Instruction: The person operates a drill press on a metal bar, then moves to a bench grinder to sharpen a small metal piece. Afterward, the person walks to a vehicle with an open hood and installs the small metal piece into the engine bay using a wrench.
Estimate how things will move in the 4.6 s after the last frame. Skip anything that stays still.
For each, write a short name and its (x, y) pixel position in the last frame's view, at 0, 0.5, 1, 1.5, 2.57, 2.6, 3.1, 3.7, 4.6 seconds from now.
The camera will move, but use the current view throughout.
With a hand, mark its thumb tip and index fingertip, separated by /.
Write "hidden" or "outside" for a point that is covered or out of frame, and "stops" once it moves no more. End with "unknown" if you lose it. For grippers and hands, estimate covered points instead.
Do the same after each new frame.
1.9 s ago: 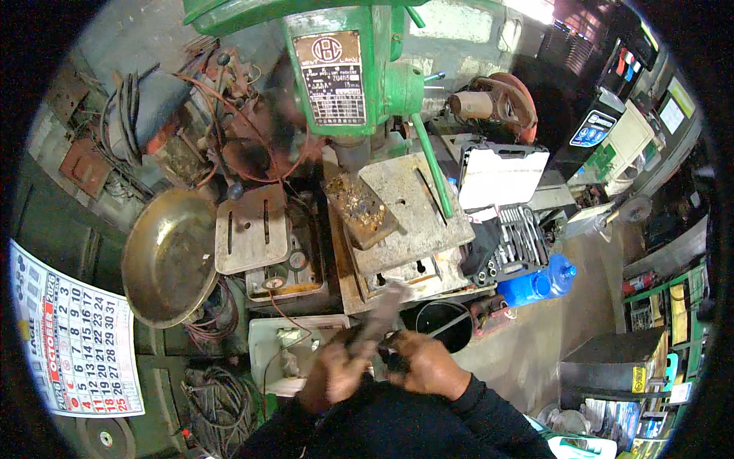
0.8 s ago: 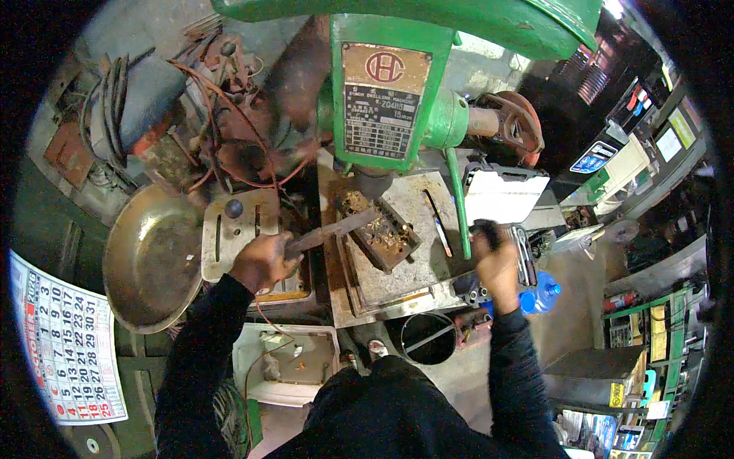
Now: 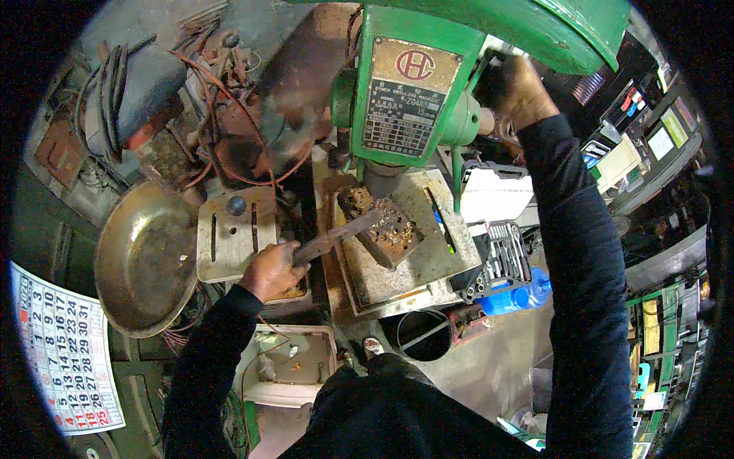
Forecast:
green drill press feed handle: (458, 174) (524, 82) (511, 164) (487, 178) (482, 180) (483, 179) (480, 171) stops
small black object: (491, 83) (516, 130) (550, 228) (495, 242) hidden hidden hidden hidden hidden
right hand: (493, 41)/(471, 47) (589, 61)/(580, 43) (583, 223)/(563, 181) (504, 249)/(493, 211) (477, 218)/(482, 213) (478, 219)/(482, 213) (479, 211)/(483, 208) (474, 209)/(478, 208) (473, 207)/(480, 213)

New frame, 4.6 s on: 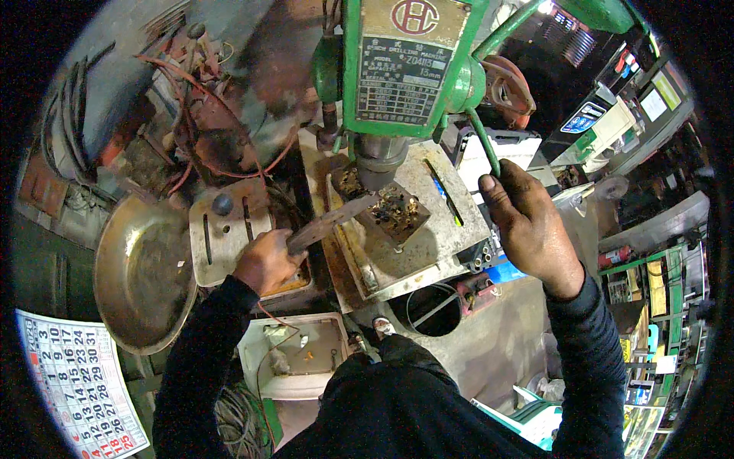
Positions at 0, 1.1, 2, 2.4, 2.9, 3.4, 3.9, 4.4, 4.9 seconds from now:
locking pliers: (317, 228) (321, 236) (327, 240) stops
left hand: (302, 260)/(288, 243) (312, 264)/(296, 260) (321, 275)/(302, 272) (320, 283)/(305, 276) (325, 275)/(308, 275) (321, 272)/(303, 279) (320, 271)/(305, 280) (313, 277)/(314, 273) (324, 273)/(307, 280)
right hand: (483, 178)/(488, 184) (486, 176)/(493, 185) (490, 179)/(494, 181) (492, 177)/(499, 182) (487, 181)/(492, 168) (489, 179)/(496, 168) (487, 181)/(491, 180) stops

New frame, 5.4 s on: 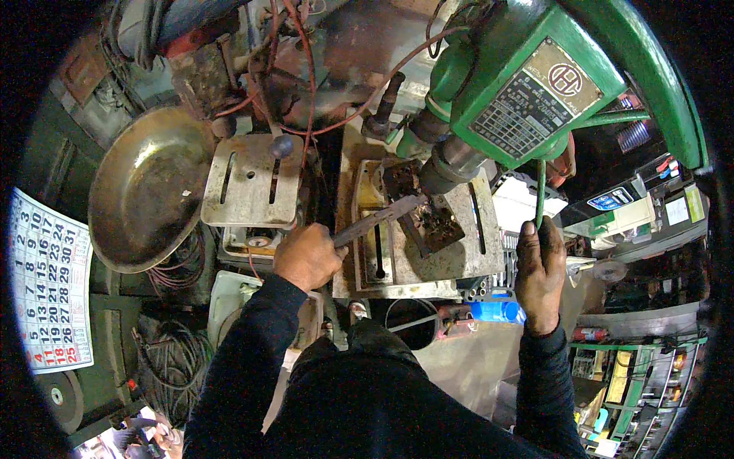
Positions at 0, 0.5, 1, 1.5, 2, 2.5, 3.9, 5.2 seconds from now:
locking pliers: (362, 226) (361, 225) (358, 226) (354, 228) (355, 227) (353, 227) (349, 226) (342, 210)
green drill press feed handle: (540, 190) (537, 190) (535, 190) (533, 188) (530, 189) (529, 188) (526, 185) (522, 184)
left hand: (343, 255)/(322, 256) (340, 258)/(319, 253) (337, 256)/(327, 252) (329, 257)/(321, 237) (325, 257)/(318, 238) (325, 257)/(320, 235) (324, 255)/(317, 236) (322, 244)/(318, 219)
right hand: (531, 222)/(531, 233) (526, 220)/(525, 233) (524, 220)/(524, 232) (522, 219)/(521, 231) (521, 217)/(520, 227) (519, 216)/(518, 226) (513, 212)/(517, 222) (509, 209)/(514, 212)

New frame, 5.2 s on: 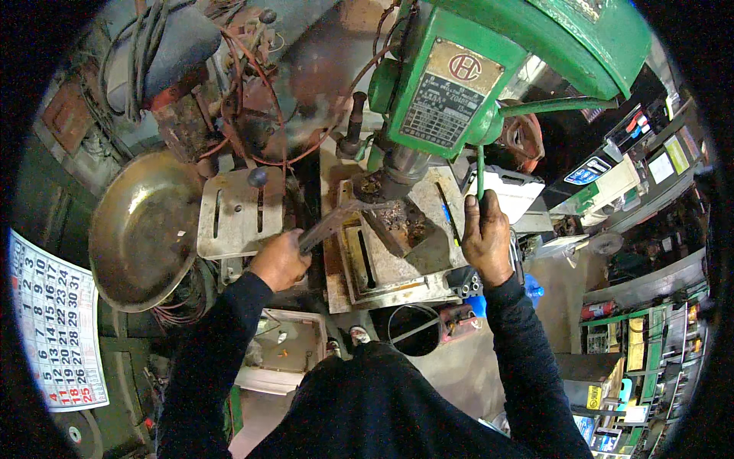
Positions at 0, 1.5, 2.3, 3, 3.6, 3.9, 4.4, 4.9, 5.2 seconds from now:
locking pliers: (322, 227) (287, 252) (265, 307) (260, 378) outside outside outside outside hidden
small flat metal strip: (373, 205) (333, 210) (280, 265) (230, 326) outside outside outside hidden hidden
green drill press feed handle: (481, 172) (478, 225) (478, 225) (478, 225) hidden hidden hidden hidden hidden
small black object: hidden (493, 256) (366, 366) (315, 399) outside outside outside outside outside
left hand: (308, 260)/(302, 239) (276, 279)/(260, 261) (274, 344)/(257, 331) (288, 400)/(271, 388) outside outside outside outside unknown
right hand: (470, 198)/(477, 200) (472, 281)/(472, 244) (361, 102)/(394, 66) (316, 409)/(307, 397) outside outside outside outside outside

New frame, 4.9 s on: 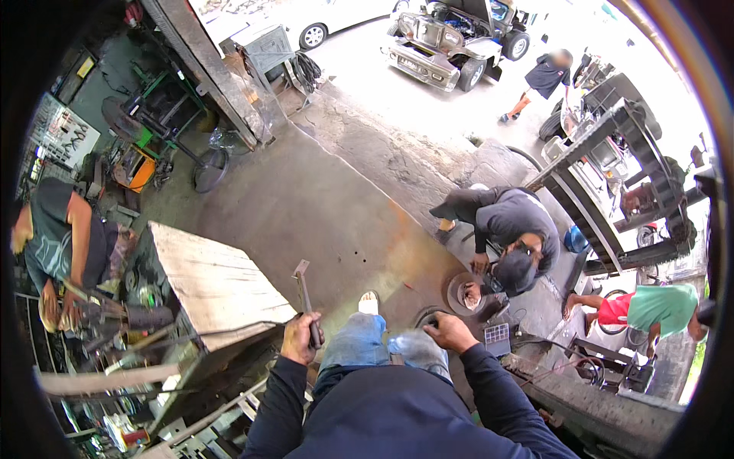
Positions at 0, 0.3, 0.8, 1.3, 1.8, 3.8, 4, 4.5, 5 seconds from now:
locking pliers: (307, 308) (306, 202) (318, 83) (316, 44) (319, 48) (272, 27) (282, 21) (333, 46) (383, 80)
small flat metal strip: (300, 269) (305, 169) (323, 67) (312, 37) (321, 35) (263, 23) (277, 15) (344, 41) (403, 77)
small black object: (432, 322) (451, 251) (402, 102) (344, 63) (356, 68) hidden hidden hidden (383, 73)
left hand: (314, 314)/(313, 320) (316, 212)/(311, 218) (326, 83)/(320, 93) (326, 43)/(317, 47) (319, 55)/(313, 50) (276, 25)/(274, 28) (280, 21)/(281, 25) (324, 50)/(324, 52) (379, 72)/(381, 79)
right hand: (424, 329)/(433, 323) (442, 253)/(453, 251) (394, 102)/(402, 106) (340, 61)/(344, 68) (353, 67)/(357, 71) (279, 28)/(276, 33) (283, 22)/(284, 27) (327, 40)/(324, 46) (375, 76)/(374, 77)

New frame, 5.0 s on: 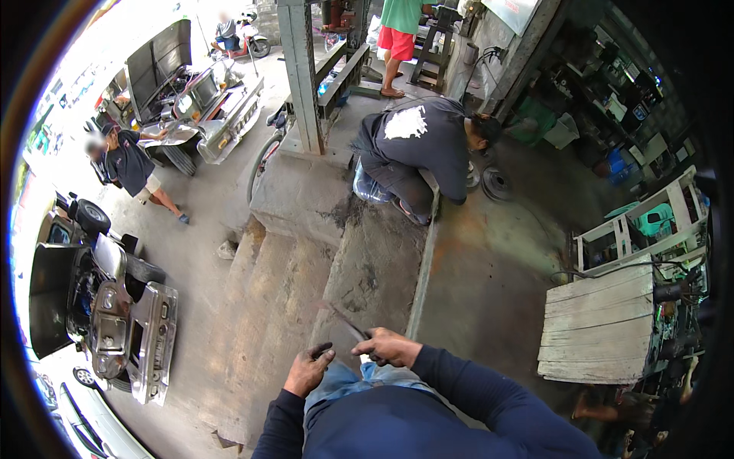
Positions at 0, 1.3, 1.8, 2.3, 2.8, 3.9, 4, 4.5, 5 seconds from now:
locking pliers: (358, 334) (367, 88) (379, 69) (404, 61) (450, 50) hidden hidden hidden (479, 46)
small flat metal strip: (328, 305) (357, 73) (373, 57) (398, 54) hidden hidden hidden hidden (474, 42)
small black object: (321, 349) (253, 23) hidden hidden hidden hidden hidden (391, 45) (404, 42)
left hand: (331, 354)/(329, 350) (256, 23)/(252, 21) (262, 28)/(255, 25) (312, 52)/(301, 51) (363, 59)/(356, 60) (375, 72)/(373, 73) (378, 67)/(375, 69) (397, 47)/(394, 51) (409, 44)/(407, 46)
right hand: (357, 352)/(359, 353) (364, 88)/(371, 100) (375, 71)/(377, 75) (398, 63)/(399, 67) (446, 50)/(453, 57) (475, 49)/(477, 52) (475, 50)/(476, 53) (476, 51)/(476, 53) (479, 47)/(483, 50)

